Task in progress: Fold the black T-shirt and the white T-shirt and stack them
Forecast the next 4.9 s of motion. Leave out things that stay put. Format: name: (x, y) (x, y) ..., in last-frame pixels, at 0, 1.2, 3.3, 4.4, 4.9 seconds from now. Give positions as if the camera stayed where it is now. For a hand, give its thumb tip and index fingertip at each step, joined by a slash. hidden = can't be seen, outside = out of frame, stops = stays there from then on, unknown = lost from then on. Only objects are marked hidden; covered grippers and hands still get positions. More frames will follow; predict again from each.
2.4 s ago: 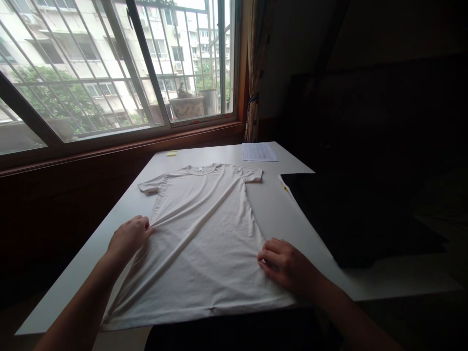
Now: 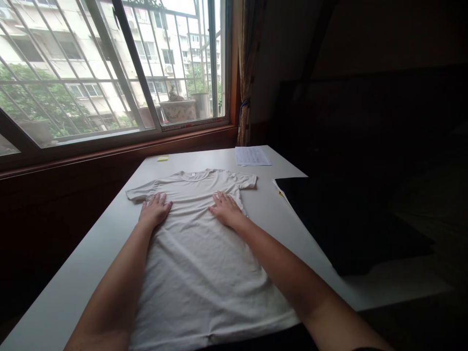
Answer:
white T-shirt: (196, 235) (194, 235) (189, 240) stops
left hand: (170, 201)/(164, 194) (142, 212)/(139, 207) (104, 336)/(97, 347) unknown
right hand: (209, 207)/(214, 195) (239, 229)/(238, 212) (268, 333)/(268, 335) (268, 324)/(259, 292) (261, 299)/(261, 286)

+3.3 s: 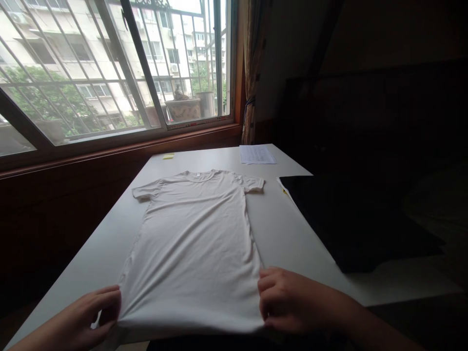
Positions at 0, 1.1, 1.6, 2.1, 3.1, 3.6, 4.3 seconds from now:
right hand: (269, 322)/(270, 324) (269, 315)/(261, 285) (263, 292)/(264, 279) (265, 304)/(277, 293) (250, 270)/(242, 254) (237, 198)/(239, 190) (243, 187)/(243, 181)

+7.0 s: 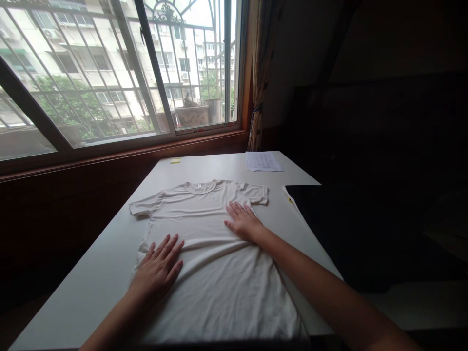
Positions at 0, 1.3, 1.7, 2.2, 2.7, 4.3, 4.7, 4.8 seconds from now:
white T-shirt: (205, 258) (217, 280) (218, 285) (219, 275) stops
left hand: (179, 262)/(184, 242) (187, 317)/(195, 285) (193, 215)/(191, 205) (196, 201)/(193, 192) (196, 200)/(193, 191) unknown
right hand: (225, 222)/(227, 207) (244, 245)/(241, 225) (236, 212)/(238, 200) (228, 199)/(232, 189) (233, 199)/(238, 189) (263, 193)/(265, 188) stops

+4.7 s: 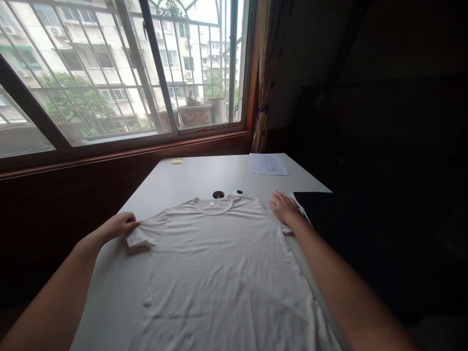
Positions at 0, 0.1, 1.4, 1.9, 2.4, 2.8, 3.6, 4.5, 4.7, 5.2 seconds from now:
left hand: (139, 223)/(134, 227) (137, 220)/(134, 223) (140, 242)/(136, 245) unknown

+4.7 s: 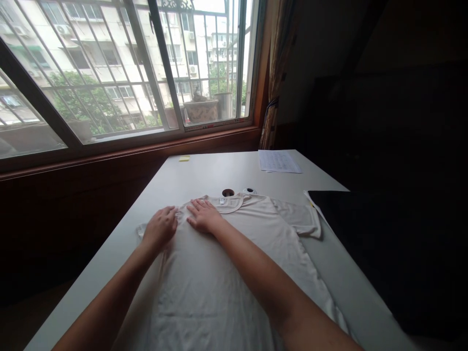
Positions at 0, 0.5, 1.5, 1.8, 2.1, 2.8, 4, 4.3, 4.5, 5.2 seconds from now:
left hand: (174, 218)/(176, 209) (163, 225)/(162, 213) (188, 211)/(191, 203) (209, 207)/(207, 197) (204, 205)/(203, 196) (201, 206)/(199, 196) (201, 206)/(200, 195) (217, 206)/(220, 196) (257, 215)/(260, 205) (278, 222)/(281, 211)
right hand: (186, 219)/(187, 207) (189, 218)/(191, 205) (246, 206)/(242, 198) (246, 205)/(243, 194) (258, 202)/(256, 194) (290, 202)/(291, 200) (297, 210)/(304, 191) (306, 206)/(311, 192) (303, 208)/(310, 195) (304, 199)/(304, 184)

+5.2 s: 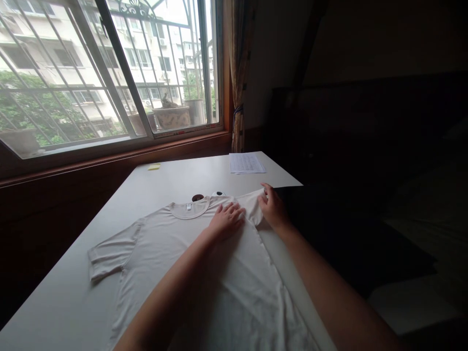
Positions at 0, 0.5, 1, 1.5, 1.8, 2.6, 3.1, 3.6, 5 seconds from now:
left hand: (243, 221)/(245, 210) (227, 201)/(228, 194) (226, 208)/(223, 194) (227, 200)/(223, 194) (231, 199)/(227, 194) (234, 197)/(232, 190) (233, 209)/(231, 190) (231, 204)/(235, 198) (232, 224)/(237, 217)
right hand: (262, 197)/(261, 184) (237, 209)/(235, 192) (245, 238)/(244, 223) (250, 233)/(251, 226) (254, 229)/(256, 228) (253, 229)/(254, 227) (258, 231)/(250, 227) (260, 232)/(255, 233) (250, 236)/(249, 236)

